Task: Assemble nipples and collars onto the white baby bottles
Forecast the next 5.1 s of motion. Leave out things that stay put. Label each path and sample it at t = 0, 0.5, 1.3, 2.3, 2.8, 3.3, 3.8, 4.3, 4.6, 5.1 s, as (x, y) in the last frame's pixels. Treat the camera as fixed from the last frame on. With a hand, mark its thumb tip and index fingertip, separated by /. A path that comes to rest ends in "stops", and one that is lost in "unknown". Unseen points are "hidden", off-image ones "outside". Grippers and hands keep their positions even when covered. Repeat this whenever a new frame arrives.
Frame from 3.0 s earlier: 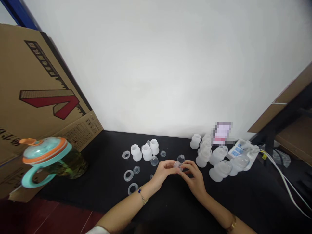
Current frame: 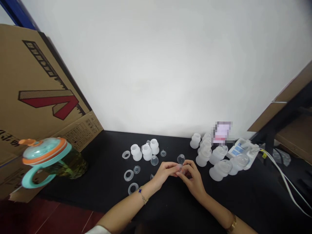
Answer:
left hand: (180, 167)/(183, 168) (180, 166)/(182, 167) (180, 168)/(182, 168) (179, 165)/(181, 167) (179, 163)/(181, 166) (179, 165)/(180, 168) (179, 165)/(179, 166) (178, 165)/(178, 162) (180, 169)/(182, 168) (177, 169)/(181, 168)
right hand: (178, 172)/(181, 175) (179, 172)/(180, 170) (178, 173)/(180, 174) (179, 172)/(180, 167) (180, 170)/(181, 167) (181, 172)/(179, 176) (180, 172)/(178, 174) (181, 170)/(182, 162) (183, 165)/(182, 159) (181, 166)/(181, 161)

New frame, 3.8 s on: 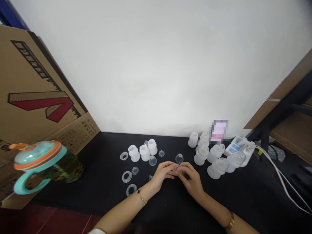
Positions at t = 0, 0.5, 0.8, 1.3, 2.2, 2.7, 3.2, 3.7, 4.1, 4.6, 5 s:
left hand: (177, 164)/(178, 166) (176, 165)/(176, 162) (178, 168)/(180, 167) (175, 169)/(180, 168) (179, 171)/(182, 165) (180, 175)/(183, 167) (181, 177)/(183, 166) (179, 170)/(181, 165) (176, 166)/(177, 162) stops
right hand: (178, 171)/(177, 174) (179, 170)/(180, 162) (181, 164)/(180, 159) (179, 166)/(179, 161) (179, 167)/(178, 164) (180, 168)/(181, 168) (179, 168)/(181, 168) (178, 166)/(177, 163) (179, 165)/(175, 162) (177, 168)/(173, 164) (178, 168)/(173, 165)

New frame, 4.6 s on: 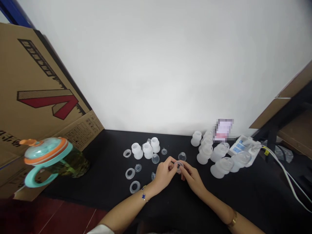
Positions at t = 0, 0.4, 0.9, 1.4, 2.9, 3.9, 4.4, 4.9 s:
right hand: (180, 166)/(176, 162) (181, 166)/(175, 164) (181, 165)/(176, 163) (180, 167)/(176, 162) (180, 166)/(179, 173) (180, 167)/(182, 177) (180, 167)/(182, 177) (179, 167)/(180, 175)

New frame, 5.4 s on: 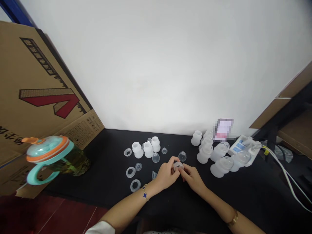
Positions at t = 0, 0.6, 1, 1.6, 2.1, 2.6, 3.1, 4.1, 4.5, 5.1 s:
left hand: (177, 170)/(180, 164) (178, 170)/(181, 164) (179, 172)/(182, 165) (178, 172)/(184, 167) (178, 171)/(184, 166) (178, 169)/(183, 161) (179, 166)/(181, 161) stops
right hand: (178, 167)/(180, 176) (179, 168)/(180, 174) (179, 169)/(183, 175) (180, 170)/(185, 176) (180, 169)/(185, 176) (179, 167)/(181, 175) (180, 164)/(178, 166) (180, 166)/(180, 172) stops

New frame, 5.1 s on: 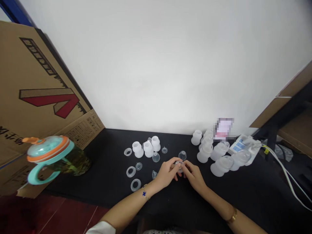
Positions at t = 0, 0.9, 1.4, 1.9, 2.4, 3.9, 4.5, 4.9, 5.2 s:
left hand: (180, 163)/(183, 163) (180, 162)/(183, 164) (180, 163)/(183, 164) (178, 166)/(182, 161) (178, 165)/(182, 164) (179, 167)/(181, 161) (178, 161)/(176, 152) (177, 157)/(180, 160) (179, 160)/(182, 161)
right hand: (181, 164)/(181, 171) (179, 165)/(181, 172) (179, 164)/(180, 171) (180, 164)/(180, 165) (180, 165)/(180, 167) (180, 164)/(181, 165) (180, 166)/(179, 159) (182, 164)/(182, 164) (183, 163)/(183, 164)

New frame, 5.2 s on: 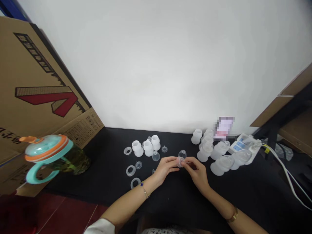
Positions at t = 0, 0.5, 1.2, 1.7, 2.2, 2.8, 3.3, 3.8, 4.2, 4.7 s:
right hand: (183, 162)/(184, 163) (181, 166)/(181, 168) (180, 167)/(181, 163) (181, 167)/(182, 162) (180, 167)/(182, 163) (180, 167)/(181, 162) (180, 167)/(184, 169) (180, 167)/(182, 165) stops

